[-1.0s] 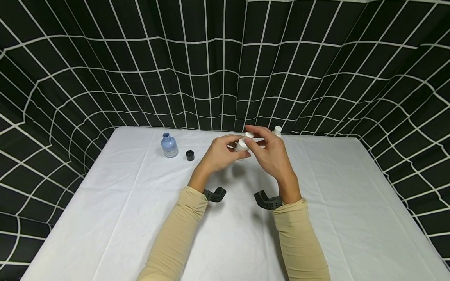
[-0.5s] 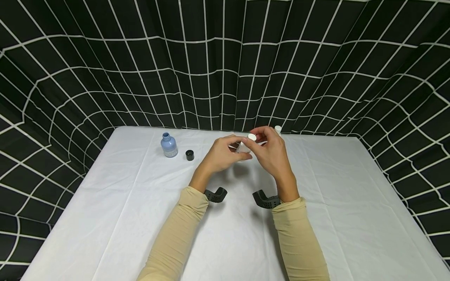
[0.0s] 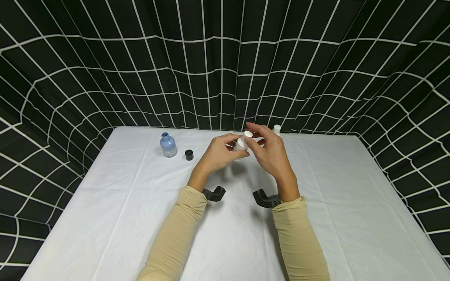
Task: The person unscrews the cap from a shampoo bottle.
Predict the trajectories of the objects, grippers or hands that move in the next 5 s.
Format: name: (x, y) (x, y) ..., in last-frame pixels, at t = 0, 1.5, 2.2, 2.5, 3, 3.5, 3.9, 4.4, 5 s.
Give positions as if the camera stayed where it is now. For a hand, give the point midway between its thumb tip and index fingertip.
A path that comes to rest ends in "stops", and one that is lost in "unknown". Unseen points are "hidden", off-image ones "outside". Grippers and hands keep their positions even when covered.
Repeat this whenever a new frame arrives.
small white bottle with pale label: (240, 145) (238, 144) (224, 137) (226, 142) (224, 145) stops
white screw cap: (247, 135) (251, 135) (246, 142) (240, 152) (238, 160) stops
left hand: (252, 147) (248, 143) (231, 134) (232, 140) (230, 143) (230, 143) (229, 131) (254, 125) (274, 130)
right hand: (250, 132) (253, 133) (249, 141) (244, 152) (242, 161) (242, 161) (247, 153) (279, 135) (288, 127)

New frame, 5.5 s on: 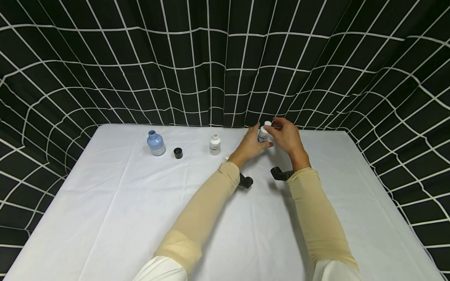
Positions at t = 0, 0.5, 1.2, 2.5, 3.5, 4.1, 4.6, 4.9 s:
white bottle with blue label: (264, 134) (263, 138) (261, 142) (230, 145) (230, 147) stops
white screw cap: (267, 124) (267, 128) (262, 129) (236, 134) stops
left hand: (269, 132) (271, 136) (269, 138) (243, 145) (243, 146) (239, 152) stops
right hand: (274, 122) (271, 128) (265, 129) (238, 135) (234, 135) (232, 139) (231, 136) (236, 136)

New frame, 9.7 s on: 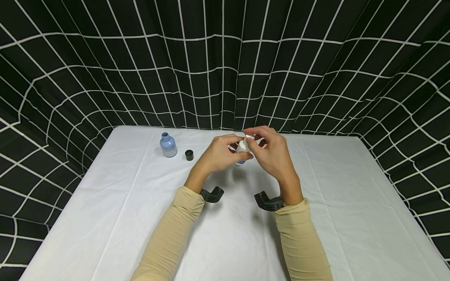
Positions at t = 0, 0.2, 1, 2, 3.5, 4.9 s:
white bottle with blue label: (243, 150) (243, 150) (244, 150) (243, 151) (250, 143) (269, 145)
white screw cap: (250, 137) (250, 136) (250, 136) (252, 137) (267, 133) (281, 152)
left hand: (255, 150) (257, 150) (257, 150) (257, 151) (261, 142) (277, 144)
right hand: (251, 136) (250, 134) (250, 136) (250, 139) (272, 130) (286, 152)

